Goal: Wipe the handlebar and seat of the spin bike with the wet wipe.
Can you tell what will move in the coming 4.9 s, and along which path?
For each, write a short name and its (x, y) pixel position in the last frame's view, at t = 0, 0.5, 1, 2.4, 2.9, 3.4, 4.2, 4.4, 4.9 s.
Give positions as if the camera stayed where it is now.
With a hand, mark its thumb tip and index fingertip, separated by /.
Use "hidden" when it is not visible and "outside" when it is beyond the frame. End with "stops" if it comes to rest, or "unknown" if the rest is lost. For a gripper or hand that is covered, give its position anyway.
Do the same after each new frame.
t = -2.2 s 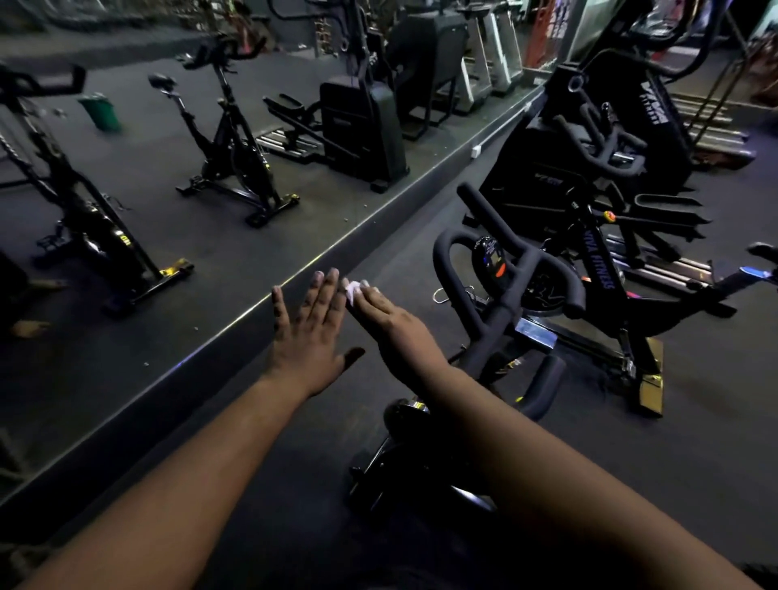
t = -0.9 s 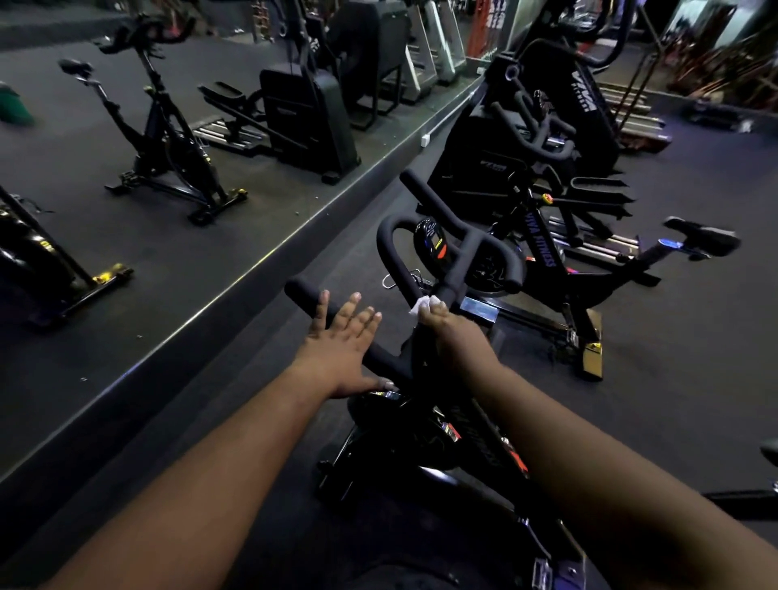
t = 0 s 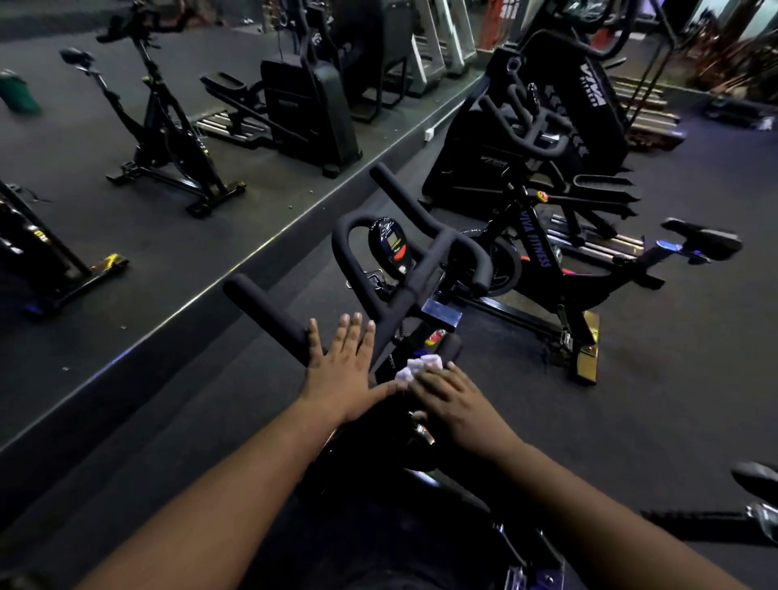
white wet wipe: (419, 367) (427, 364) (391, 322) (383, 303) (412, 273) (411, 263) (397, 242) (368, 223) (396, 242)
left hand: (404, 378)/(365, 316) (405, 381)/(365, 317) (412, 374)/(357, 309) (404, 361)/(347, 307) (419, 333)/(367, 281) stops
right hand: (414, 407)/(411, 381) (443, 398)/(423, 374) (406, 348)/(388, 319) (410, 322)/(388, 323) (427, 304)/(412, 278) (413, 236)/(405, 229) (398, 278)/(375, 258) (384, 261)/(369, 219) (396, 304)/(383, 250)

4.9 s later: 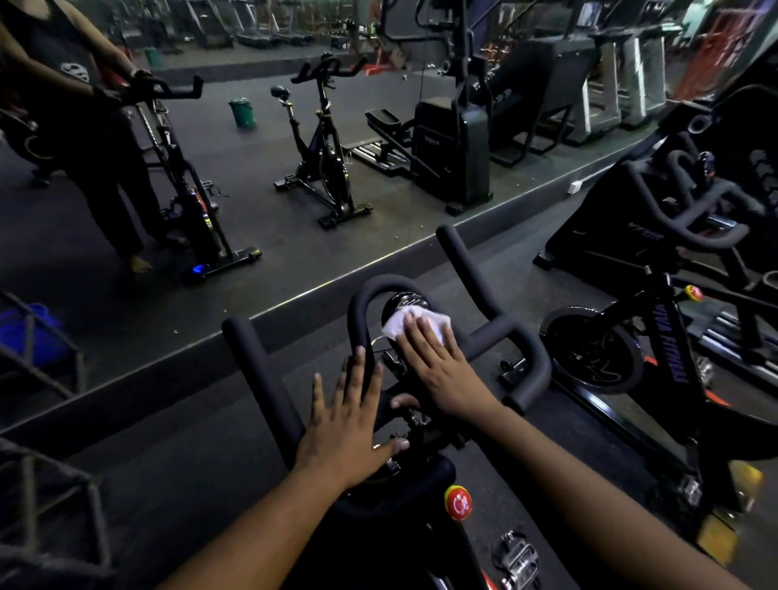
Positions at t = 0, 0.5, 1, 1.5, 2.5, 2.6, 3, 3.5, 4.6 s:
white wet wipe: (416, 322) (428, 318) (399, 327) (394, 307) (337, 290) (329, 309) (373, 380) (345, 262) (456, 316)
left hand: (410, 438)/(374, 358) (408, 435)/(371, 358) (409, 434)/(371, 356) (406, 433)/(371, 361) (398, 429)/(332, 353) (396, 427)/(319, 358) (373, 419)/(323, 354) (408, 401)/(358, 335) (412, 401)/(360, 333)
right hand: (391, 395)/(399, 327) (418, 374)/(427, 319) (409, 375)/(388, 336) (379, 368)/(379, 315) (361, 336)/(341, 305) (347, 350)/(337, 322) (392, 430)/(367, 398) (403, 291)/(353, 271) (480, 338)/(456, 322)

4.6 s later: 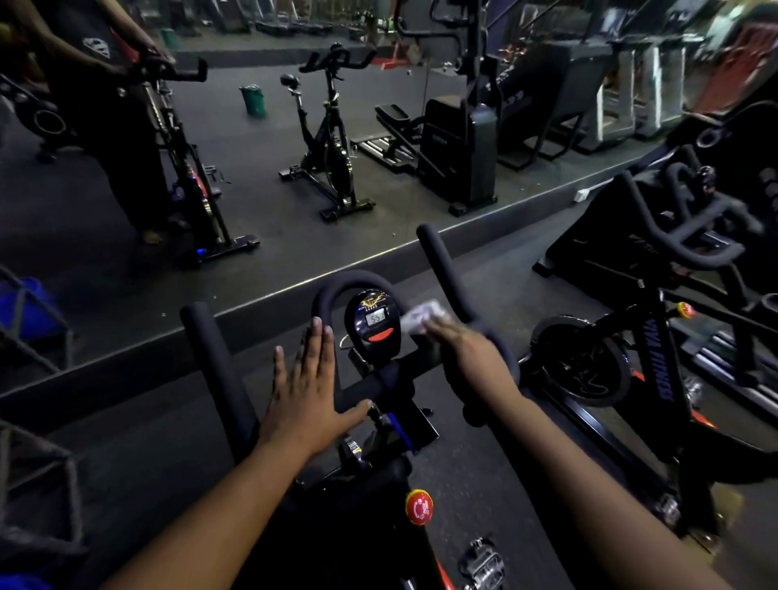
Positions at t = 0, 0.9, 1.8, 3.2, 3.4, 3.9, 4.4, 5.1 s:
white wet wipe: (423, 317) (472, 386) (495, 339) (455, 237) (440, 230) (470, 305) (481, 314) (475, 314)
left hand: (369, 402)/(323, 328) (386, 430)/(373, 354) (442, 399)/(430, 345) (466, 377)/(456, 319) (457, 391)/(440, 342) (470, 378)/(458, 320) (471, 376)/(459, 314) (468, 376)/(452, 313)
right hand: (444, 342)/(423, 324) (493, 418)/(480, 386) (482, 371)/(494, 343) (480, 239)/(466, 224) (444, 258)/(430, 235) (482, 329)/(464, 316) (491, 339)/(469, 310) (486, 339)/(479, 319)

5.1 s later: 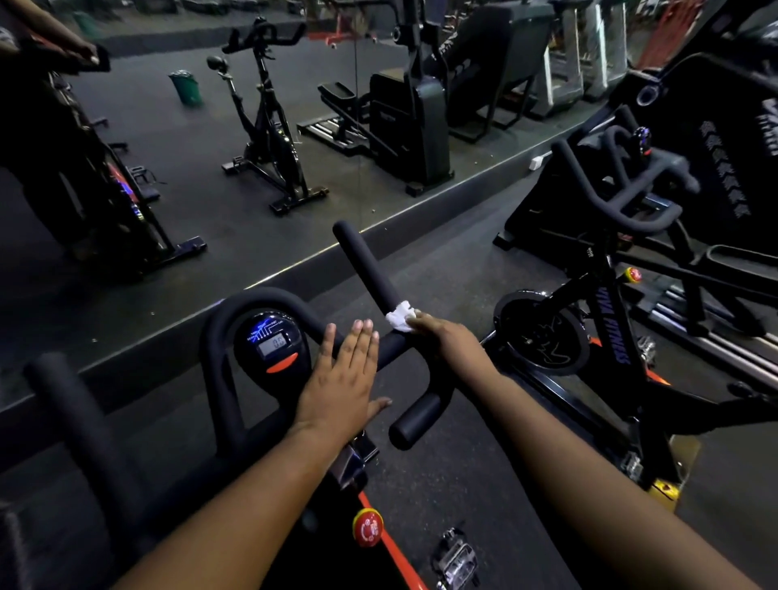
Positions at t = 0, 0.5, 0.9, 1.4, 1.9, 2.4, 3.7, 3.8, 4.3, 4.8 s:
white wet wipe: (402, 316) (414, 401) (434, 348) (411, 323) (425, 354) (426, 356) (387, 301) (397, 316) (370, 343) (273, 422)
left hand: (395, 389)/(369, 323) (392, 403)/(380, 336) (388, 401)/(376, 332) (391, 393)/(379, 327) (387, 393)/(381, 330) (388, 392)/(381, 329) (385, 396)/(379, 329) (383, 396)/(379, 330) (319, 482)/(306, 409) (218, 549)/(211, 454)
right hand: (416, 344)/(407, 321) (431, 441)/(414, 411) (452, 370)/(443, 345) (419, 349)/(408, 322) (442, 374)/(416, 369) (451, 380)/(431, 354) (413, 329)/(383, 301) (418, 338)/(388, 311) (380, 372)/(359, 333) (275, 473)/(262, 416)

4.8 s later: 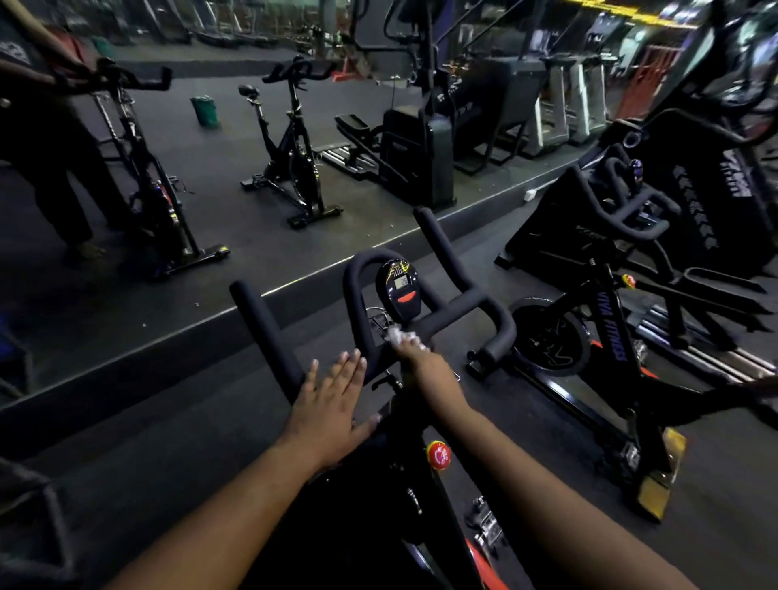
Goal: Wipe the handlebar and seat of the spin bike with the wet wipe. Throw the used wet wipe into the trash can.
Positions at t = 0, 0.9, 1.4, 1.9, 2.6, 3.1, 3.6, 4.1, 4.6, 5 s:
white wet wipe: (402, 337) (395, 422) (487, 501) outside hidden hidden hidden outside hidden hidden
left hand: (379, 414)/(357, 358) (380, 450)/(353, 369) (490, 530)/(477, 483) outside unknown
right hand: (407, 372)/(392, 334) (392, 462)/(386, 424) (519, 546)/(510, 518) outside unknown

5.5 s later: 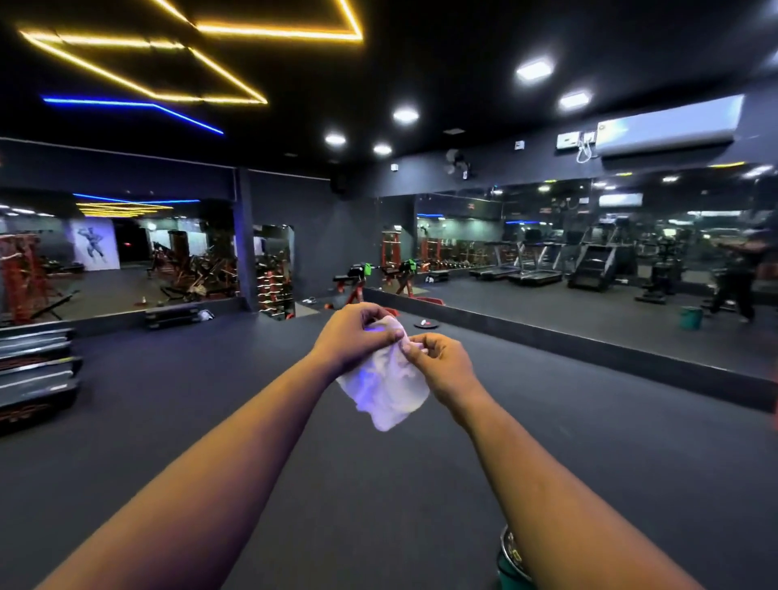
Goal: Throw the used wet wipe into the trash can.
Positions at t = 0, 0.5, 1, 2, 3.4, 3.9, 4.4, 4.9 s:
white wet wipe: (385, 378) (425, 392) (461, 415) (506, 439) (514, 463) (503, 469) (496, 495) (503, 508)
green trash can with black lid: (512, 563) (512, 563) (512, 563) (512, 563) (512, 563) (512, 563) (510, 564) outside
left hand: (403, 337)/(393, 332) (418, 388)/(418, 388) (454, 406)/(460, 404) (499, 438)/(502, 441) (508, 460)/(507, 461) (497, 463)/(493, 466) (487, 490)/(490, 487) (496, 504)/(499, 501)
right hand: (404, 349)/(404, 353) (442, 379)/(442, 377) (478, 421)/(476, 413) (514, 439)/(515, 434) (522, 469)/(524, 464) (513, 476)/(515, 473) (510, 515)/(529, 519) (528, 540)/(554, 551)

